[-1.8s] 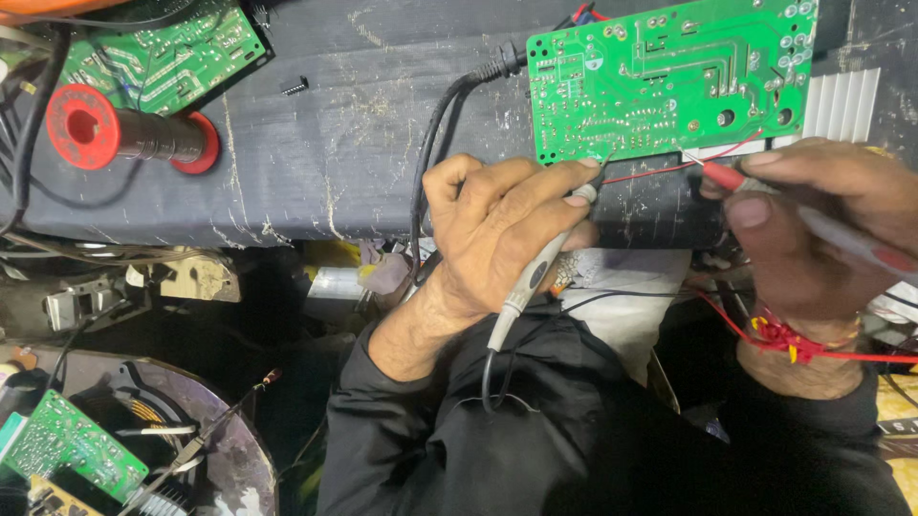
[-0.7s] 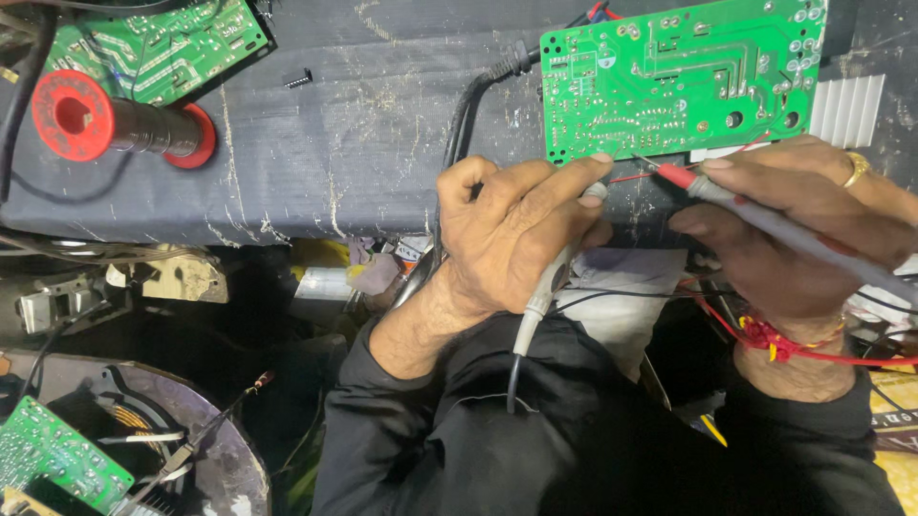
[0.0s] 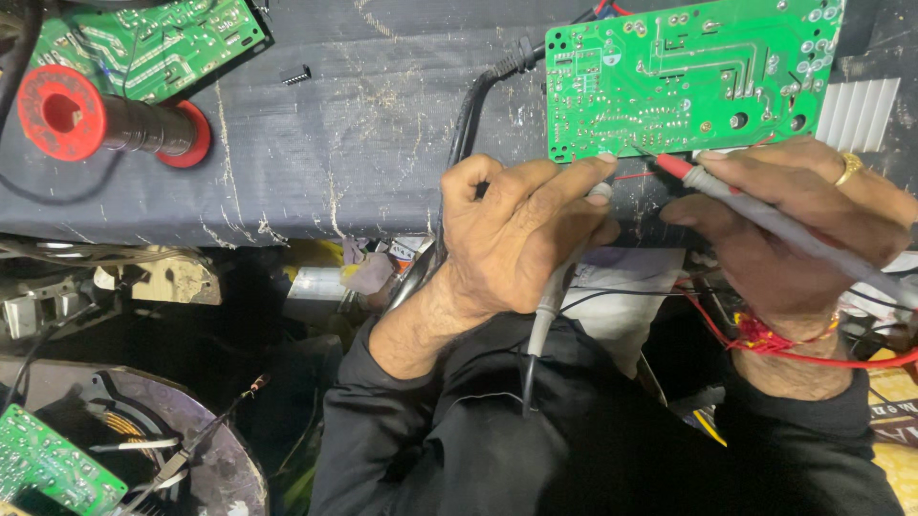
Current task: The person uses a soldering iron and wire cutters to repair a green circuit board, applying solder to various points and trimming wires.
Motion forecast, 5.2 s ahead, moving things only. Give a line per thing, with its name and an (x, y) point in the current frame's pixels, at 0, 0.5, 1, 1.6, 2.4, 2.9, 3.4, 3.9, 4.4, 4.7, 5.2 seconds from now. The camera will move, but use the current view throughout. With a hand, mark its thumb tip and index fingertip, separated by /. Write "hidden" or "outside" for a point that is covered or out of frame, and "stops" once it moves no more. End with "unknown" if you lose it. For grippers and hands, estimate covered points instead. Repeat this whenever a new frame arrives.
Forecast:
grey multimeter probe with black lead: (556, 280) (563, 276) (566, 264) (553, 264) (572, 270) stops
grey and red multimeter probe with red lead: (780, 225) (775, 220) (790, 192) (787, 207) (826, 243) (818, 247) (839, 248) (829, 241) (828, 248) (825, 247) (821, 252)
right hand: (675, 201)/(716, 165) (687, 183)/(706, 156) (677, 171)/(686, 152) (687, 175)/(708, 169) (734, 205)/(757, 188) (716, 208)/(746, 181) (739, 198)/(768, 185) (738, 196)/(755, 181) (737, 199)/(754, 184) (733, 203)/(754, 187) (722, 199)/(751, 189)

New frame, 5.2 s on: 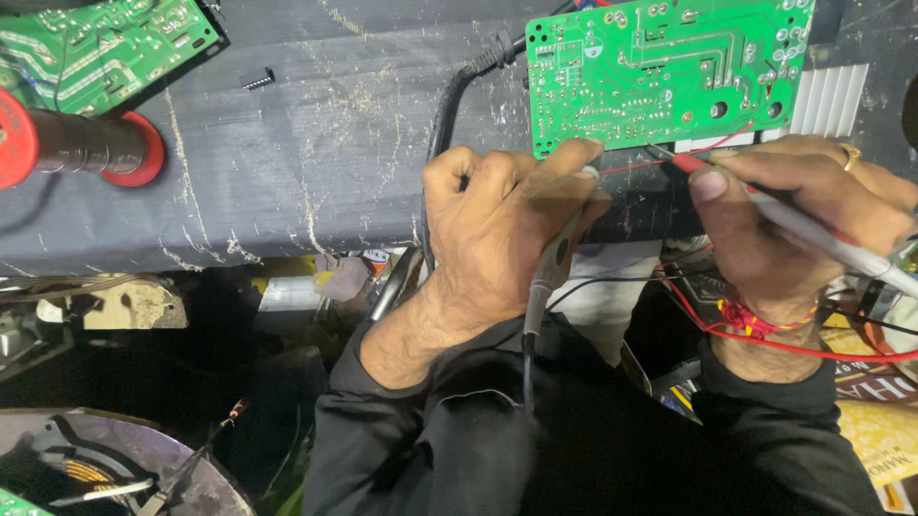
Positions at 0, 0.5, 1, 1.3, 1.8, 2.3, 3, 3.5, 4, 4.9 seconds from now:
grey and red multimeter probe with red lead: (793, 222) (763, 226) (763, 220) (760, 220) (756, 219) (753, 218) (753, 224) (751, 219) (746, 228) (741, 223)
left hand: (590, 200)/(584, 185) (586, 190)/(576, 172) (595, 200)/(591, 178) (597, 203)/(584, 178) (594, 197)/(581, 185) (595, 208)/(581, 180) (601, 192)/(587, 176) (596, 206)/(581, 178) (590, 183)/(578, 167) (589, 184)/(575, 169)
right hand: (698, 176)/(724, 165) (673, 181)/(694, 166) (670, 178)/(694, 166) (659, 174)/(686, 172) (664, 175)/(686, 169) (657, 172)/(684, 170) (664, 178)/(683, 173) (658, 175)/(680, 168) (652, 182)/(677, 170) (647, 180)/(676, 165)

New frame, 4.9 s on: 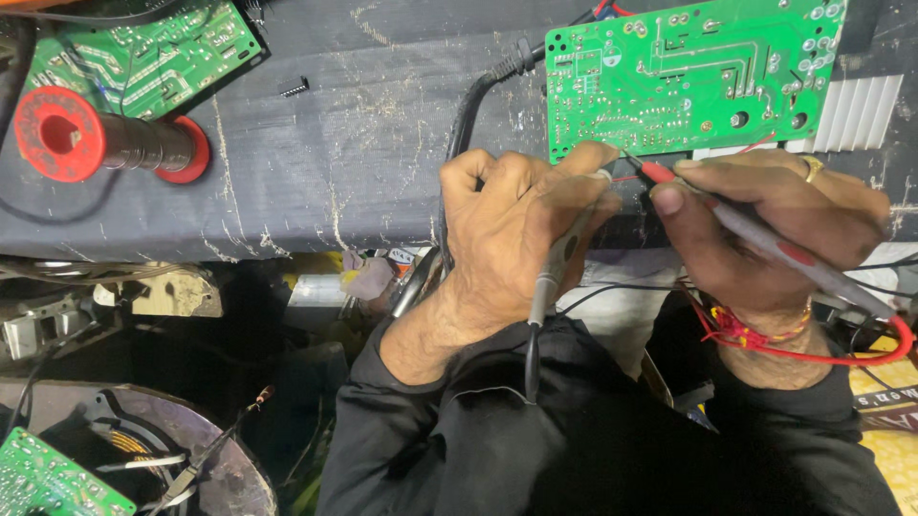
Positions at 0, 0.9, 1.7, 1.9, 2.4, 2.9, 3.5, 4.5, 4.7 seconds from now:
grey and red multimeter probe with red lead: (763, 238) (764, 253) (780, 235) (780, 240) (793, 206) (793, 198) (794, 194) (810, 189) (798, 207)
right hand: (667, 191)/(698, 177) (662, 190)/(670, 179) (664, 181)/(679, 173) (660, 179)/(678, 176) (687, 171)/(690, 167) (688, 160)/(700, 167) (679, 156)/(690, 162) (681, 157)/(696, 163) (672, 163)/(686, 165)

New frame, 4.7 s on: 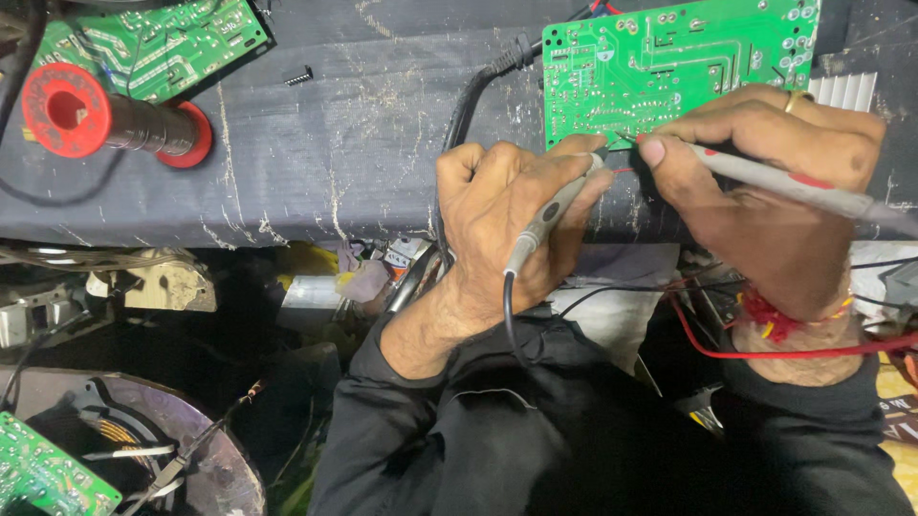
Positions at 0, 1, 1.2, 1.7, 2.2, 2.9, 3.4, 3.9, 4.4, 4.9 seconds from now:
grey multimeter probe with black lead: (552, 211) (547, 210) (546, 214) (520, 230) (522, 264) (591, 172) (590, 148) (578, 131) (584, 135) (580, 142)
grey and red multimeter probe with red lead: (775, 179) (770, 207) (760, 214) (776, 207) (749, 256) (755, 275) (794, 248) (774, 253) (768, 262) (730, 271)
left hand: (601, 172)/(580, 155) (595, 172)/(574, 152) (594, 172)/(570, 155) (570, 195)/(558, 184) (577, 219)/(570, 199) (585, 178)/(596, 20) (586, 173)/outside (582, 176)/outside (588, 169)/outside (586, 172)/outside
right hand: (657, 142)/(670, 144) (655, 159)/(670, 150) (646, 158)/(662, 152) (669, 165)/(681, 156) (645, 191)/(663, 177) (650, 202)/(679, 197) (683, 184)/(704, 175) (683, 186)/(694, 181) (652, 198)/(696, 187) (649, 175)/(688, 184)

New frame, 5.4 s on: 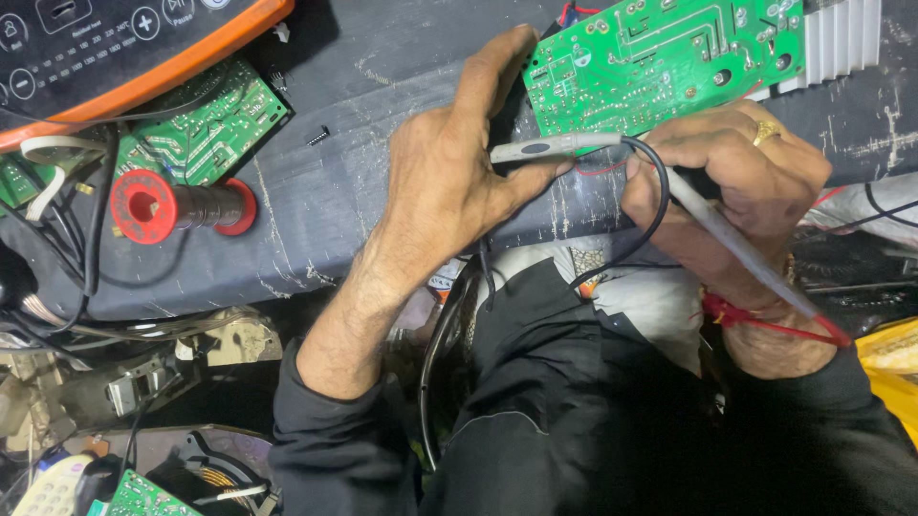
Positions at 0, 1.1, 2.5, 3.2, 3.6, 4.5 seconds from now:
grey and red multimeter probe with red lead: (734, 241) (735, 238) (734, 230) (730, 242) (727, 240) (707, 256)
right hand: (621, 160)/(664, 160) (614, 172)/(658, 162) (626, 167)/(659, 166) (625, 182)/(653, 172) (629, 181)/(652, 169) (625, 172)/(639, 169)

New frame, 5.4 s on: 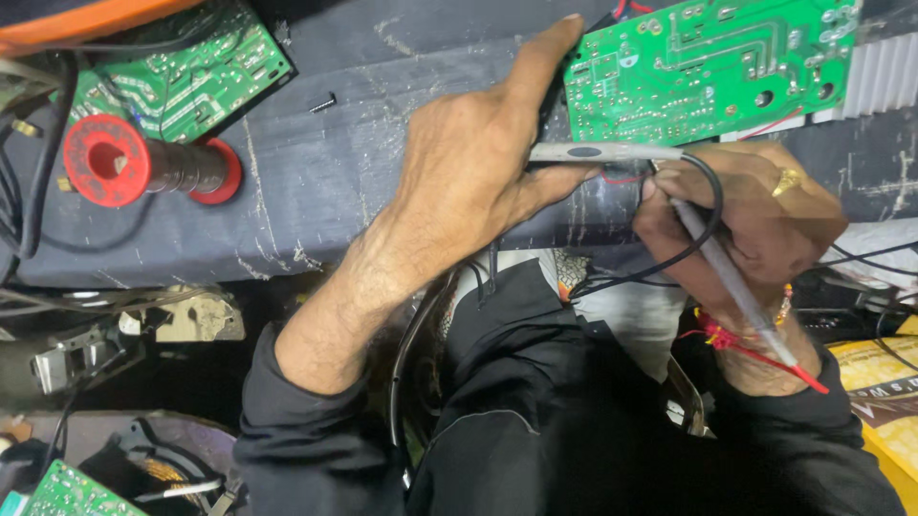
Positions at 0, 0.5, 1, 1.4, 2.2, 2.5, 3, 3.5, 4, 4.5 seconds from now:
grey multimeter probe with black lead: (597, 152) (588, 150) (578, 154) (577, 152) (554, 148) (580, 151) (592, 152) (598, 153) (583, 153) (594, 156)
left hand: (597, 167)/(571, 9) (589, 174)/(555, 17) (588, 169)/(559, 13) (585, 171)/(556, 12) (585, 174)/(568, 24) (596, 178)/(573, 18) (599, 181)/(569, 19) (603, 181)/(569, 21) (595, 179)/(559, 24) (600, 181)/(561, 22)
right hand: (654, 177)/(670, 178) (644, 180)/(672, 177) (640, 178)/(670, 174) (639, 181)/(670, 173) (645, 194)/(689, 180) (646, 192)/(680, 180) (656, 183)/(677, 171) (651, 181)/(669, 179) (656, 176)/(676, 170) (656, 180)/(677, 170)

